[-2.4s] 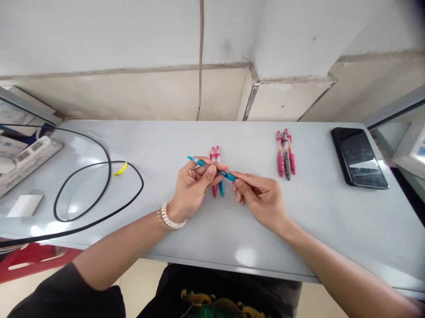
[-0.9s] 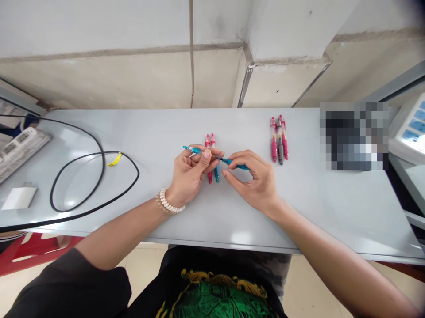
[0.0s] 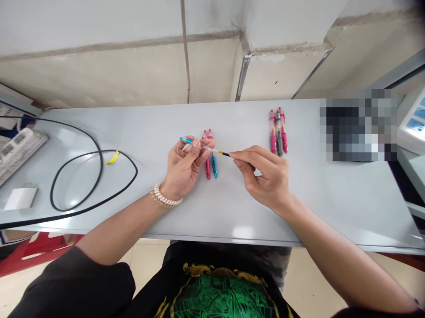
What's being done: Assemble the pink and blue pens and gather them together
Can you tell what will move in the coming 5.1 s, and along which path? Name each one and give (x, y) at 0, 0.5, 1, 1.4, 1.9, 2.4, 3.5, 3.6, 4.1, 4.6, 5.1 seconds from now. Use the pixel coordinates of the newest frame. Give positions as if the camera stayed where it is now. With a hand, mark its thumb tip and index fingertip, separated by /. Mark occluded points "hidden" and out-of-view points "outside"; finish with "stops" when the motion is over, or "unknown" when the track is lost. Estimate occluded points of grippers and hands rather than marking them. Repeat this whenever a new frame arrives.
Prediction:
blue pen: (215, 151) (218, 157) (214, 154) (213, 155) (205, 165) (229, 142) (268, 138) stops
pink pen with blue grip: (212, 155) (212, 155) (212, 155) (212, 155) (212, 155) (212, 155) (212, 145) (211, 146) (211, 153) stops
left hand: (202, 138)/(197, 143) (216, 150)/(204, 149) (212, 146)/(200, 146) (212, 147)/(200, 147) (174, 124)/(186, 158) (173, 124)/(204, 135) (209, 144)/(206, 132) (215, 150)/(213, 135) (206, 140)/(201, 147) (207, 140)/(201, 147) (203, 137)/(199, 144)
right hand: (242, 159)/(228, 160) (232, 164)/(227, 167) (232, 162)/(226, 157) (230, 165)/(223, 159) (218, 178)/(215, 179) (238, 159)/(236, 156) (228, 161)/(233, 160) (225, 163)/(229, 158) (223, 165)/(221, 155) (223, 166)/(224, 153) (232, 161)/(228, 166)

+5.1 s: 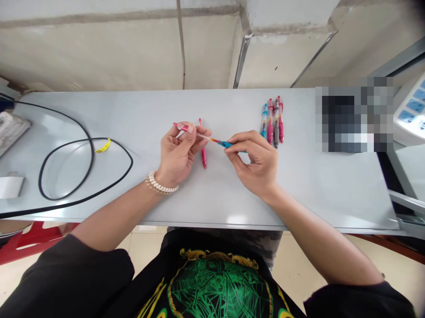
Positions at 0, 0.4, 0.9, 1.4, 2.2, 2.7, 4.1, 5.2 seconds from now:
pink pen with blue grip: (209, 139) (212, 134) (209, 142) (211, 142) (209, 143) (210, 143) (244, 129) (243, 134)
left hand: (198, 123)/(194, 132) (190, 119)/(195, 129) (205, 128)/(199, 135) (205, 130)/(198, 136) (203, 129)/(197, 134) (208, 132)/(200, 135) (209, 146)/(207, 150) (203, 131)/(196, 136)
right hand: (228, 149)/(224, 154) (242, 146)/(220, 139) (230, 151)/(217, 148) (223, 152)/(223, 143) (226, 149)/(220, 155) (223, 151)/(216, 151) (246, 137)/(245, 135) (232, 156)/(215, 144)

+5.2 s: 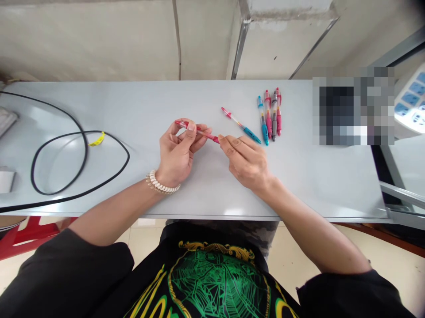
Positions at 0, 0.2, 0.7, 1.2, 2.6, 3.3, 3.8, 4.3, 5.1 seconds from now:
pink pen: (207, 135) (206, 135) (206, 131) (206, 132) (207, 134) (206, 130) (206, 134) (206, 136) (233, 127)
left hand: (200, 122)/(193, 129) (199, 120)/(193, 127) (195, 116)/(189, 123) (196, 116)/(190, 126) (200, 117)/(196, 127) (195, 116)/(192, 126) (197, 117)/(194, 127) (203, 122)/(198, 128) (217, 143)/(213, 141)
right hand: (230, 149)/(213, 136) (228, 148)/(212, 140) (223, 140)/(219, 134) (216, 148)/(217, 136) (228, 146)/(216, 146) (227, 141)/(223, 133) (224, 144)/(217, 139) (223, 139)/(225, 156) (239, 135)/(249, 117)

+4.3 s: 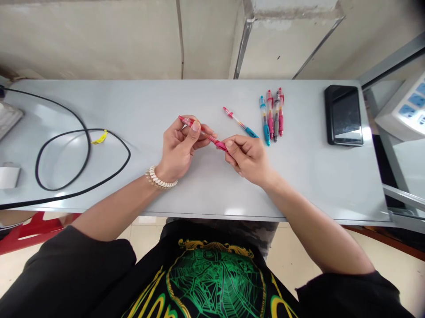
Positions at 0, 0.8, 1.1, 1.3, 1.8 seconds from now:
blue pen: (264, 120) (264, 120) (272, 112) (251, 117) (221, 137)
pink pen with blue grip: (240, 123) (239, 122) (239, 123) (239, 113) (217, 122)
pink pen: (207, 135) (235, 126) (230, 122) (236, 116) (216, 121)
bunch of pink and gray pens: (276, 113) (276, 113) (281, 105) (255, 113) (222, 123)
left hand: (205, 121)/(199, 127) (217, 142)/(214, 141) (217, 143)/(216, 143) (217, 142)/(216, 142) (227, 158)/(222, 122)
right hand: (224, 138)/(225, 156) (240, 135)/(251, 117) (240, 132)/(279, 97) (244, 125)/(255, 101) (225, 141)/(219, 117)

